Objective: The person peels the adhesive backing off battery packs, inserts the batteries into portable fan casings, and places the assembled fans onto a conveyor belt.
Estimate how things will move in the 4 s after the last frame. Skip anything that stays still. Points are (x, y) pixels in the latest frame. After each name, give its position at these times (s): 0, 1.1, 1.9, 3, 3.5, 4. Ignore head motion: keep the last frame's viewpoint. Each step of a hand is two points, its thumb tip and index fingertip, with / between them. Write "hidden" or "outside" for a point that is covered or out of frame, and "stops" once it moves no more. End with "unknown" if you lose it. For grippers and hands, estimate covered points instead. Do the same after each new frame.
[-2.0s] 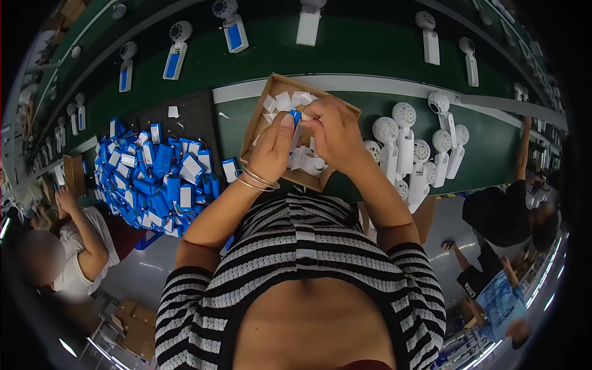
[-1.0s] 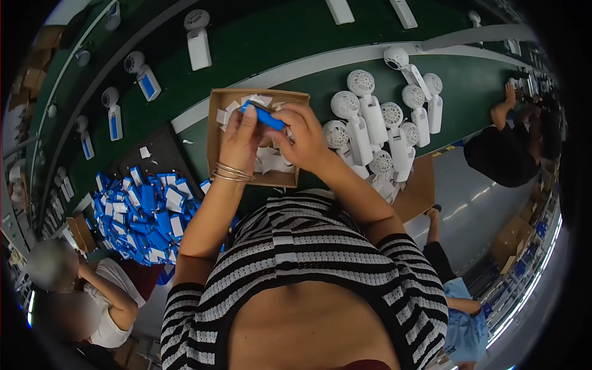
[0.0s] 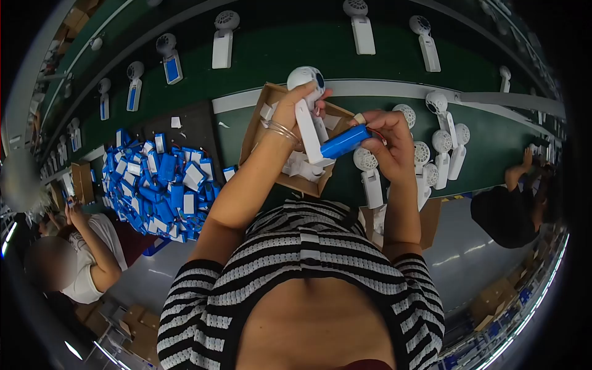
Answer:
blue battery pack: (345, 142) (232, 79) (120, 102) stops
blue battery pack: hidden hidden (184, 149) (263, 105) (264, 83) (209, 98)
white portable fan: (308, 111) (227, 60) (119, 92) stops
white portable fan: (361, 28) (361, 28) (361, 28) (361, 28) (220, 41) (205, 67)
left hand: (311, 86)/(315, 83) (189, 137)/(181, 125) (182, 137)/(186, 137) (278, 116)/(259, 96) (226, 53)/(230, 45) (178, 84)/(208, 56)
right hand: (364, 144)/(371, 126) (243, 63)/(254, 40) (251, 123)/(254, 112) (266, 105)/(273, 85) (287, 81)/(295, 70) (219, 80)/(208, 79)

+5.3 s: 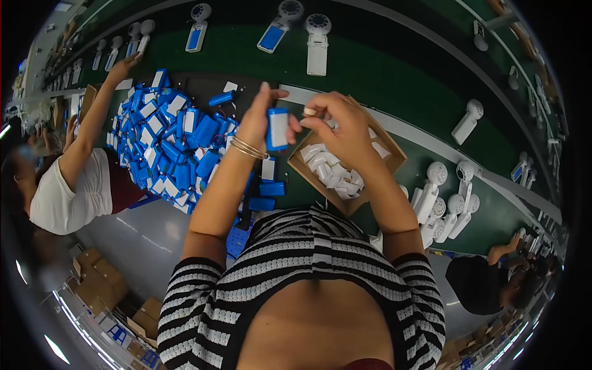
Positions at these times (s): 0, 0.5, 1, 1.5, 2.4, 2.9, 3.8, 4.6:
blue battery pack: (278, 129) (337, 162) (355, 147) (468, 206) (363, 109) (350, 54) (250, 39) (250, 39)
blue battery pack: hidden hidden hidden hidden (225, 98) (223, 97) (352, 129) (434, 179)
white portable fan: (467, 122) (467, 122) (467, 122) (446, 98) (373, 80) (354, 43) (255, 29) (255, 29)
left hand: (265, 85)/(289, 97) (353, 119)/(352, 119) (346, 104)/(361, 125) (434, 121)/(430, 86) (358, 81)/(362, 68) (225, 109)/(226, 94) (325, 101)/(341, 137) (404, 183)/(417, 155)
right hand: (307, 122)/(310, 109) (353, 150)/(356, 137) (365, 173)/(381, 161) (457, 206)/(469, 201) (361, 106)/(363, 84) (353, 48)/(369, 38) (355, 149)/(370, 140) (420, 177)/(430, 167)

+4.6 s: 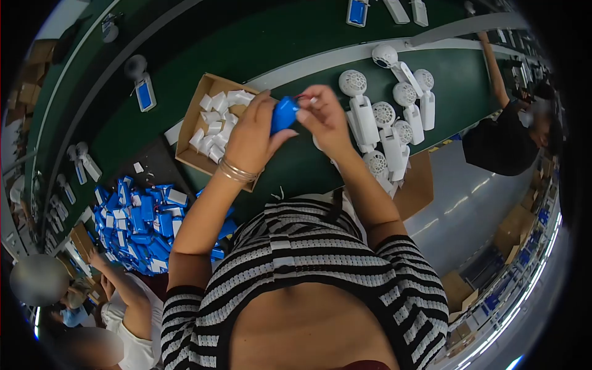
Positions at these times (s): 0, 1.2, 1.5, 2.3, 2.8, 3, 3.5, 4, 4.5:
shallow cardboard box: (225, 131) (225, 131) (225, 131) (225, 131) (251, 158) (260, 158) (247, 160) stops
blue battery pack: (284, 115) (190, 178) (158, 183) (62, 184) stops
white portable fan: (360, 107) (189, 134) (150, 154) (59, 176) stops
white portable fan: (389, 135) (389, 135) (389, 135) (389, 135) (375, 124) (347, 108) (327, 100) stops
white portable fan: (397, 68) (397, 68) (397, 68) (397, 68) (397, 68) (397, 68) (397, 68) (335, 67) (338, 65)
white portable fan: (335, 152) (335, 152) (335, 152) (335, 152) (335, 152) (318, 160) (305, 151) stops
white portable fan: hidden (361, 140) (361, 140) (361, 140) (361, 140) (339, 146) (329, 151) stops
white portable fan: (402, 146) (402, 146) (402, 146) (402, 146) (402, 146) (365, 128) (347, 124) stops
white portable fan: (410, 112) (410, 112) (410, 112) (410, 112) (410, 112) (410, 112) (410, 112) (363, 136) (354, 132)
white portable fan: (426, 98) (426, 98) (426, 98) (426, 98) (426, 98) (426, 98) (418, 93) (373, 96) (374, 99)
left hand: (292, 133)/(274, 99) (168, 96)/(199, 84) (146, 117)/(160, 99) (144, 142)/(122, 133) (203, 157)/(204, 130) (211, 157)/(212, 129) (201, 169)/(198, 138) (127, 174)/(117, 172) (142, 153)/(156, 160)
right hand: (300, 114)/(305, 95) (230, 161)/(226, 150) (194, 152)/(190, 127) (406, 76)/(413, 68) (381, 142)/(395, 132) (350, 128)/(367, 120) (411, 93)/(423, 75) (369, 98)/(384, 77) (260, 130)/(262, 117)

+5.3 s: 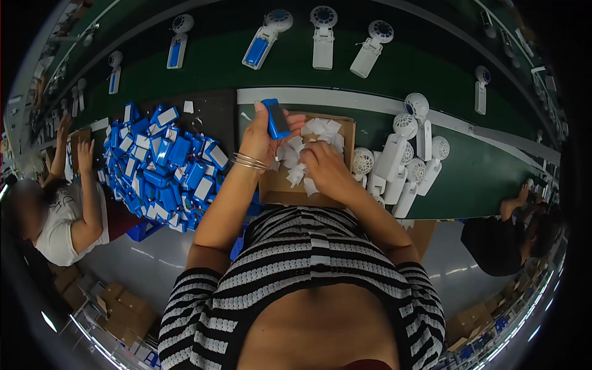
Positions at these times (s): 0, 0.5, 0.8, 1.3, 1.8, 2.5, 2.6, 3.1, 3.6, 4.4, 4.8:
blue battery pack: (276, 118) (382, 114) (349, 92) (288, 101) (342, 44) (312, 37) stops
blue battery pack: hidden hidden hidden hidden hidden (262, 130) (285, 137) (287, 111) (464, 158) (310, 141) (259, 102)
white portable fan: (323, 39) (303, 34) (303, 43) (289, 69) (348, 31) (319, 27) stops
white portable fan: (395, 145) (395, 145) (395, 145) (395, 145) (395, 145) (395, 145) (395, 145) (395, 145) (396, 145) (314, 103) (272, 70)
left hand: (257, 101)/(288, 112) (313, 44)/(286, 40) (300, 36)/(304, 48) (260, 76)/(293, 57) (167, 114)/(160, 102) (259, 95)/(287, 117) (279, 102)/(302, 130) (257, 82)/(292, 98) (407, 141)/(379, 110) (295, 91)/(320, 83) (265, 107)/(266, 87)
right hand: (308, 172)/(305, 160) (382, 128)/(391, 112) (359, 101)/(368, 81) (292, 101)/(291, 77) (347, 40)/(358, 24) (286, 123)/(289, 110) (300, 125)/(303, 114) (311, 166)/(308, 156) (439, 165)/(450, 156) (315, 143)/(310, 132) (284, 95)/(287, 71)

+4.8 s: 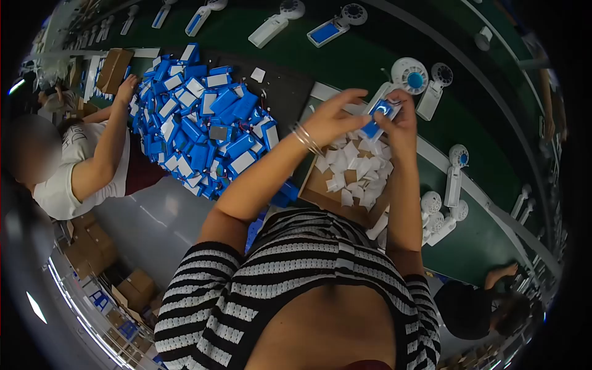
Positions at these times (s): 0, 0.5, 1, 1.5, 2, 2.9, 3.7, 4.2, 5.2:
blue battery pack: (377, 119) (384, 63) stops
blue battery pack: hidden (258, 89) (400, 174) (409, 170) (379, 132) (372, 76) (350, 80) (309, 13) (309, 13)
blue battery pack: hidden hidden hidden hidden hidden (280, 80) (280, 80) (279, 81) (306, 101)
white portable fan: (394, 96) (391, 54) stops
white portable fan: (434, 91) (434, 91) (434, 91) (434, 91) (434, 91) (366, 52) (361, 60) (318, 7) (318, 7)
white portable fan: (455, 174) (455, 174) (455, 174) (455, 174) (455, 174) (455, 174) (399, 108) (350, 69) (330, 57)
left hand: (365, 121)/(365, 100) (265, 87)/(259, 85) (364, 138)/(365, 159) (372, 138)/(371, 163) (345, 101)/(361, 122) (344, 41)/(354, 45) (348, 78)/(345, 63) (286, 74)/(261, 74) (290, 77)/(319, 93)
right hand: (376, 116)/(389, 96) (372, 102)/(382, 85) (377, 155)/(384, 152) (385, 155)/(399, 158) (366, 159)/(377, 139) (363, 87)/(366, 79) (359, 84)/(380, 62) (351, 92)/(357, 68) (349, 80)/(355, 64)

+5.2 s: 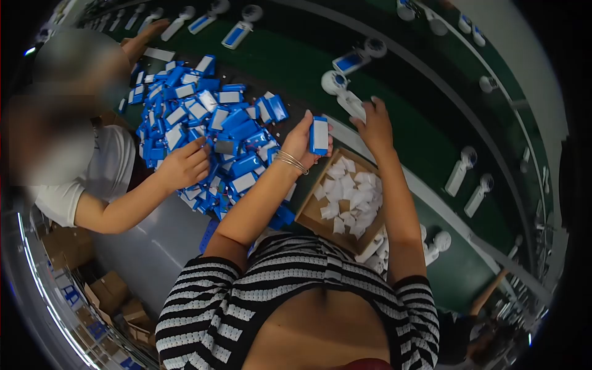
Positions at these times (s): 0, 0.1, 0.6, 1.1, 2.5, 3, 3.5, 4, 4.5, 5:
blue battery pack: (319, 135) (329, 143) (338, 160) (345, 149) (370, 159) (357, 163) (340, 72) stops
blue battery pack: hidden hidden hidden hidden hidden hidden hidden (345, 160) (362, 176) (366, 151)
white portable fan: (345, 95) (348, 101) (341, 94) (341, 94) (385, 129) (369, 138) (350, 62) stops
left hand: (307, 110)/(331, 129) (316, 117)/(339, 135) (332, 135)/(342, 153) (335, 124)/(349, 140) (369, 114)/(379, 106) (365, 131)/(367, 119) (295, 107)/(275, 97) (342, 138)/(349, 155) (367, 158)/(360, 163) (362, 132)/(364, 146)
right hand: (358, 118)/(365, 104) (357, 132)/(364, 117) (346, 150)/(351, 142) (345, 205)/(343, 193) (366, 161)/(374, 149) (352, 155)/(363, 135) (362, 87)/(369, 75) (353, 153)/(358, 142) (372, 166)/(378, 165) (365, 168)/(373, 158)

